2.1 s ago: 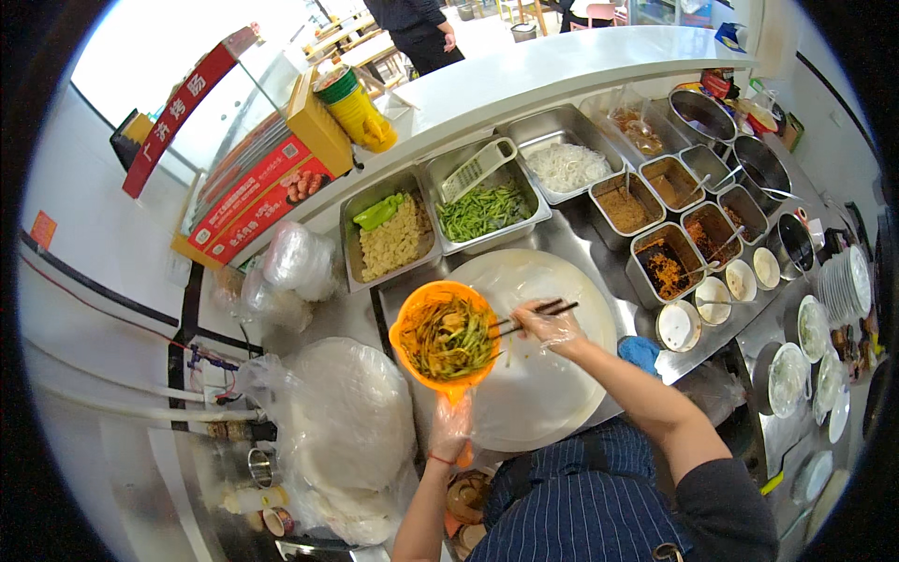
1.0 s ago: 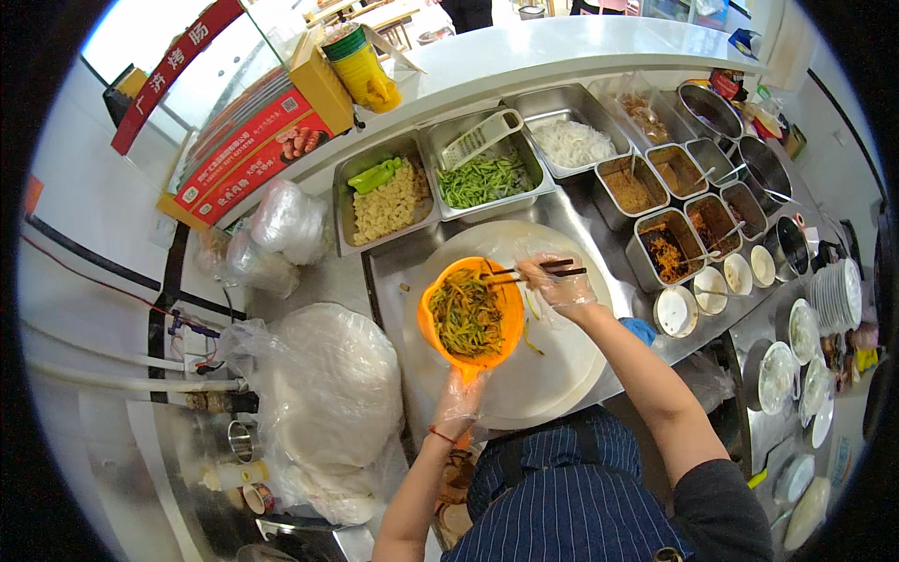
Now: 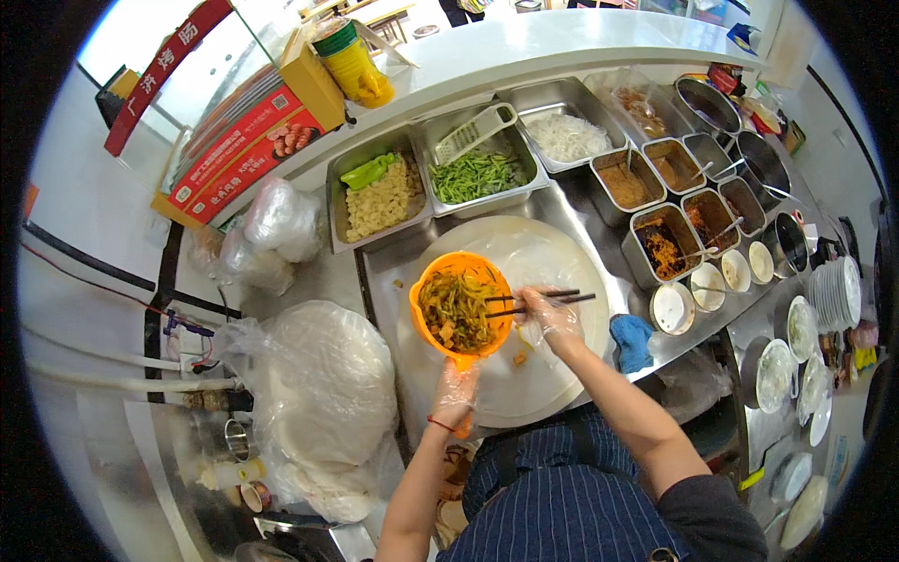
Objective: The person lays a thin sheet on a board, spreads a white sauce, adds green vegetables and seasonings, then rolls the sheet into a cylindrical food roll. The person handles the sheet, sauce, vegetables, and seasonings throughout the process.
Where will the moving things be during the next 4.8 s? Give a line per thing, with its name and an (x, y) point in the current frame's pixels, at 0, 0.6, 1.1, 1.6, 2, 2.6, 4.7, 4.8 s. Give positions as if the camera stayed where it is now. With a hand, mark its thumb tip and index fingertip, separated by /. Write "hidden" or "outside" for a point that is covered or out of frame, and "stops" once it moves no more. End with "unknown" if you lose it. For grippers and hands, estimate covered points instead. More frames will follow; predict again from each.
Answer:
orange plastic mixing scoop: (461, 309) (468, 305) (466, 299) (459, 294) (460, 300) (456, 290) (464, 278) (467, 277)
pair of dark chopsticks: (539, 301) (538, 306) (535, 314) (545, 294) (545, 284) (550, 317) (503, 341) (513, 333)
seasoned shredded vegetable filling: (457, 309) (462, 307) (461, 306) (467, 297) (469, 301) (498, 317) (518, 299) (518, 298)
left hand: (479, 366)/(472, 351) (479, 367)/(472, 351) (472, 363)/(462, 347) (464, 361)/(456, 346) (468, 364)/(460, 345) (468, 359)/(456, 347) (478, 350)/(468, 329) (480, 349)/(471, 327)
right hand: (523, 289)/(517, 293) (522, 294)/(516, 299) (523, 299)/(517, 301) (528, 283)/(523, 290) (514, 279)/(513, 283) (539, 303)/(530, 306) (501, 324)/(495, 325) (501, 323)/(496, 324)

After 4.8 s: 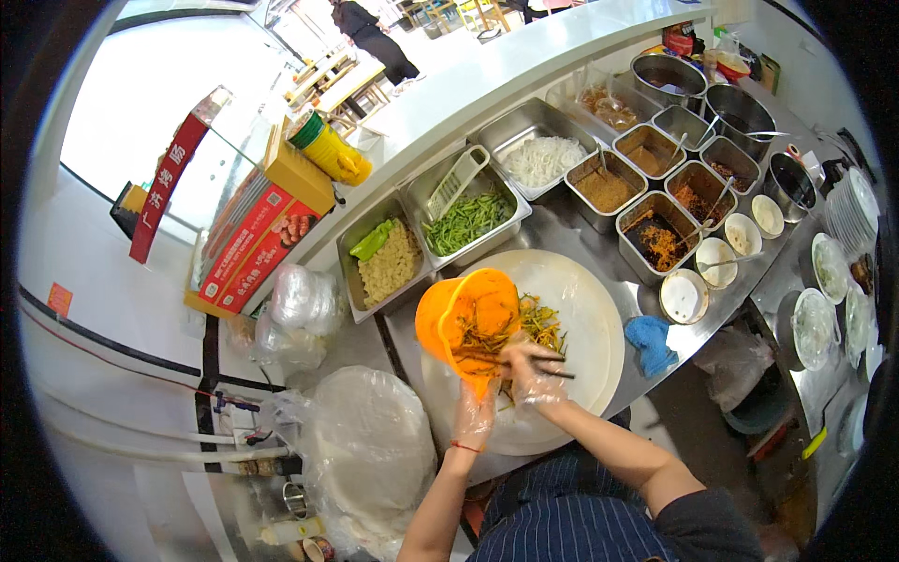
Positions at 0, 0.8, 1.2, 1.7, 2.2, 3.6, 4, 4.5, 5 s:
orange plastic mixing scoop: (468, 322) (460, 330) (462, 329) (461, 336) (462, 344) (458, 333) (467, 332) (450, 329) (400, 279)
pair of dark chopsticks: (518, 364) (527, 341) (498, 372) (525, 340) (540, 322) (548, 345) (546, 331) (580, 339) (416, 300)
seasoned shredded vegetable filling: (518, 330) (505, 338) (517, 333) (516, 355) (510, 357) (524, 355) stops
left hand: (493, 385)/(482, 366) (494, 392)/(483, 372) (493, 389)/(484, 370) (485, 397)/(475, 376) (485, 408)/(473, 392) (486, 397)/(469, 386) (491, 398)/(473, 387) (486, 388)/(469, 381) (414, 320)/(427, 315)
right hand: (505, 357)/(501, 359) (510, 331)/(507, 339) (496, 369)/(494, 367) (522, 329)/(516, 335) (540, 318)/(528, 318) (553, 340)/(547, 339) (545, 327)/(542, 324) (591, 333)/(590, 332) (474, 318)/(448, 269)

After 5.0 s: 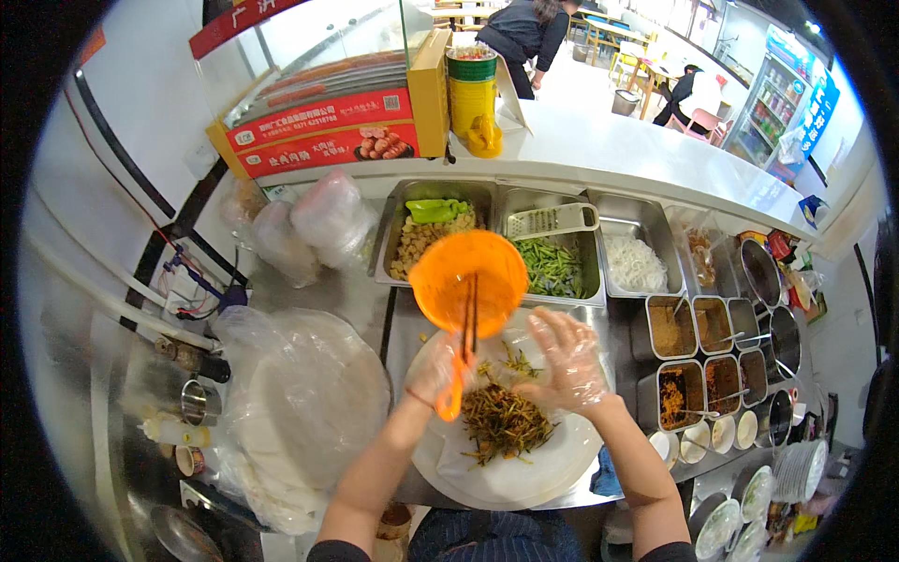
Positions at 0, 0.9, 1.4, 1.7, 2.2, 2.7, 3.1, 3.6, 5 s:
orange plastic mixing scoop: (468, 285) (447, 244) stops
pair of dark chopsticks: (471, 318) (454, 263) stops
thin translucent wrapper sheet: (506, 414) (512, 412) (514, 438) (513, 442) (512, 434) (511, 409) (508, 414) (492, 403) (494, 412)
seasoned shredded vegetable filling: (504, 419) (504, 419) (514, 447) (511, 447) (516, 433) (519, 406) (519, 406) (471, 407) (482, 420)
left hand: (452, 331)/(467, 335) (473, 350)/(468, 339) (487, 434)/(497, 429) (485, 428)/(488, 426) (479, 422)/(491, 417) (466, 339)/(468, 329) (500, 411)/(501, 400) (511, 452)/(507, 448) (546, 467)/(542, 471)
right hand: (523, 379)/(536, 323) (534, 348)/(537, 342) (540, 430)/(518, 429) (531, 436)/(516, 432) (539, 415)/(517, 406) (549, 329)/(542, 323) (581, 394)/(586, 393) (472, 410)/(470, 392) (499, 390)/(519, 390)

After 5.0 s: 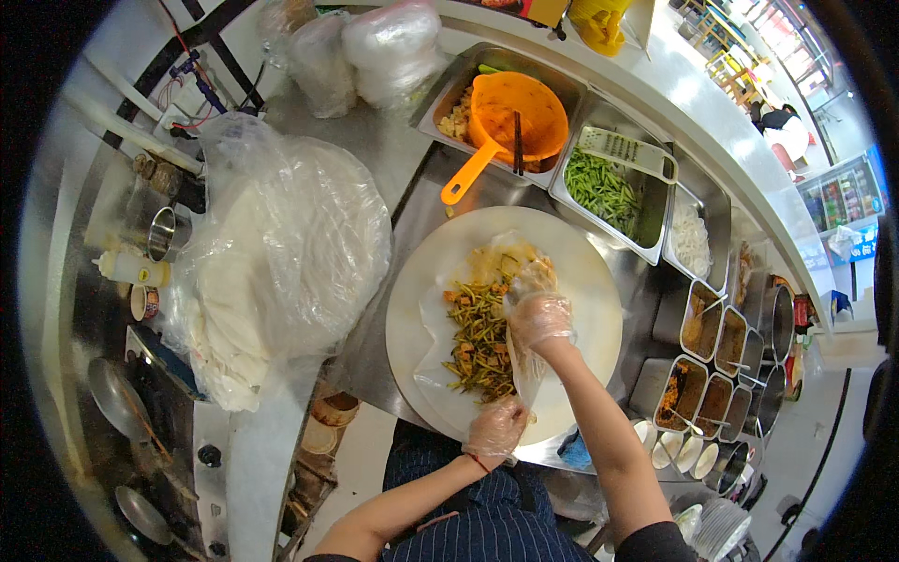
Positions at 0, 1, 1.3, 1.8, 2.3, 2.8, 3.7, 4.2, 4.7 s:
thin translucent wrapper sheet: (489, 326) (498, 327) (505, 328) (551, 333) (548, 341) (539, 341) (505, 330) (516, 327) (539, 300)
seasoned shredded vegetable filling: (483, 334) (498, 342) (498, 342) (542, 339) (536, 344) (529, 360) (508, 341) (508, 341) (517, 311)
left hand: (527, 411)/(521, 414) (539, 429)/(541, 410) (426, 366)/(412, 356) (524, 414)/(527, 407) (500, 415)/(501, 406) (503, 413)/(503, 405) (434, 393)/(422, 385) (442, 364)/(445, 359) (532, 268)/(534, 250)
right hand: (507, 304)/(527, 312) (572, 286)/(574, 279) (441, 281)/(443, 272) (590, 330)/(585, 321) (500, 346)/(522, 306) (560, 311)/(568, 314) (525, 331)/(531, 340) (513, 425)/(520, 417) (571, 293)/(575, 281)

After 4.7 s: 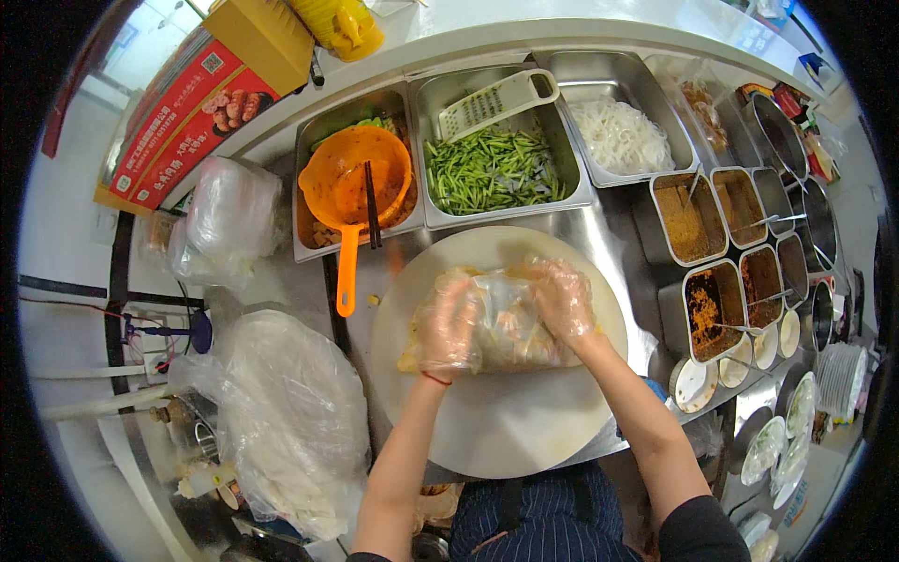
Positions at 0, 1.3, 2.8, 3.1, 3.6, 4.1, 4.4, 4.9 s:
thin translucent wrapper sheet: (503, 320) (499, 345) (503, 375) (507, 383) (510, 384) (506, 362) (504, 365) (484, 368)
seasoned shredded vegetable filling: (506, 326) (518, 365) (516, 385) (519, 389) (516, 393) (513, 396) (513, 396) (477, 403)
left hand: (470, 301)/(465, 280) (517, 410)/(511, 381) (503, 464)/(507, 454) (498, 478)/(498, 469) (490, 460)/(496, 452) (558, 444)/(555, 442) (564, 452)/(559, 447) (515, 458)/(509, 457)
right hand: (533, 288)/(532, 272) (522, 421)/(518, 387) (552, 453)/(544, 445) (554, 464)/(548, 459) (548, 449)/(540, 442) (596, 347)/(604, 338) (601, 338)/(609, 345) (497, 327)/(492, 326)

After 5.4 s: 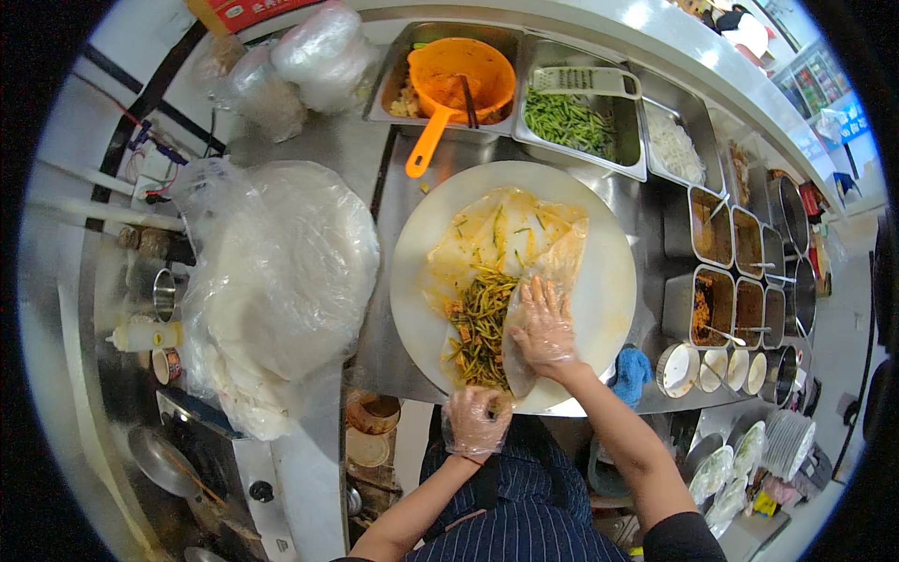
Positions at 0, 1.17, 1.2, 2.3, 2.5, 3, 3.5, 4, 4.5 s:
thin translucent wrapper sheet: (507, 288) (529, 290) (530, 291) (534, 289) (529, 295) (522, 295) (524, 286) stops
seasoned shredded vegetable filling: (489, 327) (518, 326) (520, 327) (519, 325) (513, 344) (514, 334) stops
left hand: (504, 404)/(498, 398) (503, 383)/(502, 376) (501, 383)/(499, 376) (446, 364)/(455, 359) (515, 276)/(519, 256) (501, 215)/(490, 208) (496, 194)/(486, 193) (500, 179)/(484, 182) (507, 253)/(510, 221)
right hand: (515, 329)/(528, 286) (555, 284)/(559, 287) (555, 284)/(560, 288) (501, 394)/(489, 351) (561, 281)/(562, 267) (571, 225)/(578, 224) (584, 215)/(590, 215) (558, 215)/(554, 199) (568, 262)/(576, 231)

